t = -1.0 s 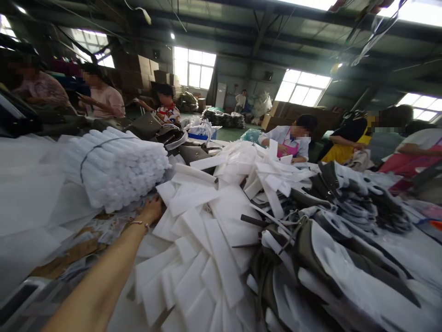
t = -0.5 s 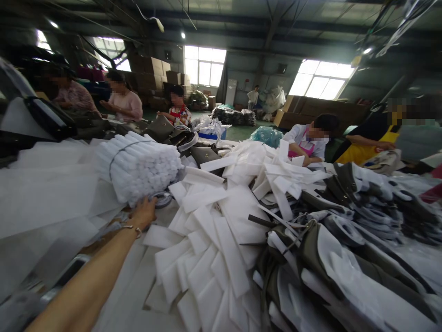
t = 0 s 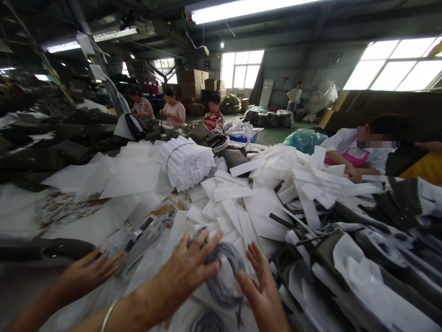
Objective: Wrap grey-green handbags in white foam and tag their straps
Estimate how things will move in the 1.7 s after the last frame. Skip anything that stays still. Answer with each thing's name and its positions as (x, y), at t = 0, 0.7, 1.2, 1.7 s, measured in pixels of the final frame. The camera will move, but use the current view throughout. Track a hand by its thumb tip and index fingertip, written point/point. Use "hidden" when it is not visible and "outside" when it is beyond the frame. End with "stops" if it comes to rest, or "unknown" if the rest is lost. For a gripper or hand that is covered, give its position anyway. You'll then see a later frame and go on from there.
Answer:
bunch of coiled grey straps: (225, 272) (292, 271) hidden hidden
left hand: (207, 267)/(218, 261) (277, 255)/(275, 233) (212, 192)/(214, 193) (206, 184)/(208, 183)
right hand: (243, 276)/(251, 249) (300, 237)/(286, 239) unknown

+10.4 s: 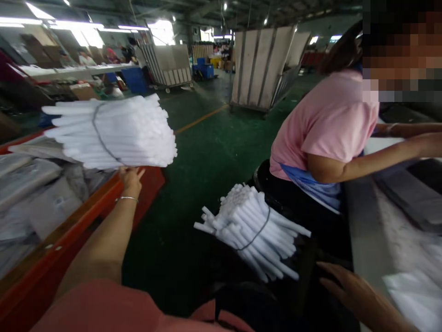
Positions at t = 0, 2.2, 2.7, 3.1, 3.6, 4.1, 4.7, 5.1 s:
right hand: (324, 280)/(317, 268) outside unknown

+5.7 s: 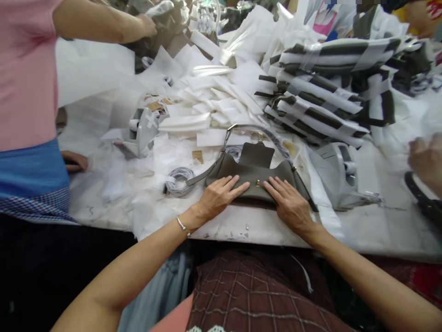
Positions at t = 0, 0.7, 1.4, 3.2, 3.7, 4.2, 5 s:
grey-green handbag: (253, 184) (255, 183) (252, 194) hidden hidden hidden (259, 203)
white foam sheet: hidden hidden hidden (247, 84) (248, 88) (250, 113) (259, 187)
left hand: (232, 192)/(248, 186) (245, 196)/(243, 181) (246, 213)/(244, 195) unknown
right hand: (275, 198)/(263, 185) (262, 219)/(254, 194) (252, 211)/(248, 189) (241, 84)/(241, 87) (243, 91)/(247, 89) unknown

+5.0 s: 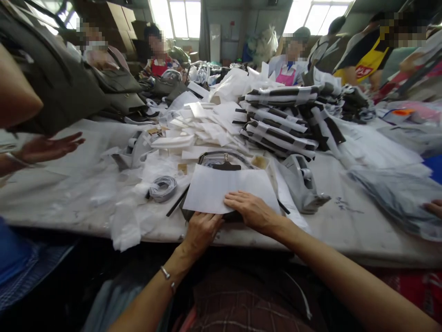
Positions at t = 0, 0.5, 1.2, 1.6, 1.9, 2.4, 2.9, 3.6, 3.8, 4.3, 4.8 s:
white foam sheet: (228, 189) (227, 193) (227, 190) (227, 190) (225, 188) (227, 189) (227, 190) (228, 193) (228, 194) (228, 197) (228, 199)
left hand: (221, 219)/(224, 214) (225, 228)/(232, 223) (224, 207)/(228, 205) (224, 207)/(225, 207) (223, 205)/(224, 201) (229, 209)/(229, 201) (226, 206)/(223, 198) (224, 195)/(229, 188) (223, 190)/(220, 187) (220, 181)/(216, 185) (220, 180)/(215, 185)
right hand: (237, 208)/(223, 205) (230, 213)/(218, 209) (230, 206)/(222, 201) (227, 204)/(224, 206) (227, 199)/(222, 200) (232, 200)/(230, 203) (226, 201)/(220, 192) (228, 182)/(229, 186) (231, 182)/(234, 186) (227, 180)/(235, 186) (228, 183)/(235, 188)

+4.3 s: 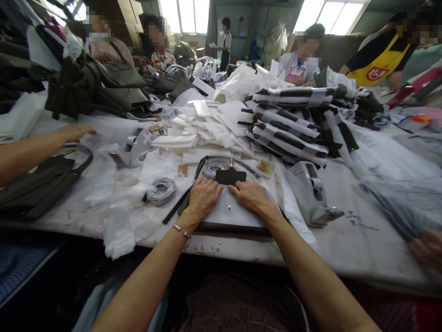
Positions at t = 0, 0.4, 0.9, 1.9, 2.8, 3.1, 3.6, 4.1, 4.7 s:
white foam sheet: (230, 204) (230, 206) (230, 205) (232, 209) (229, 209) (229, 210) (230, 211) (230, 210) (227, 217)
left hand: (222, 187)/(217, 190) (222, 186)/(217, 191) (220, 196)/(217, 194) unknown
right hand: (229, 186)/(237, 192) (230, 189)/(237, 195) (228, 192)/(232, 189) (227, 195)/(232, 189) (229, 189)/(237, 197) (230, 191)/(238, 197) (230, 187)/(237, 191) (237, 180)/(248, 166) (225, 203)/(233, 199)

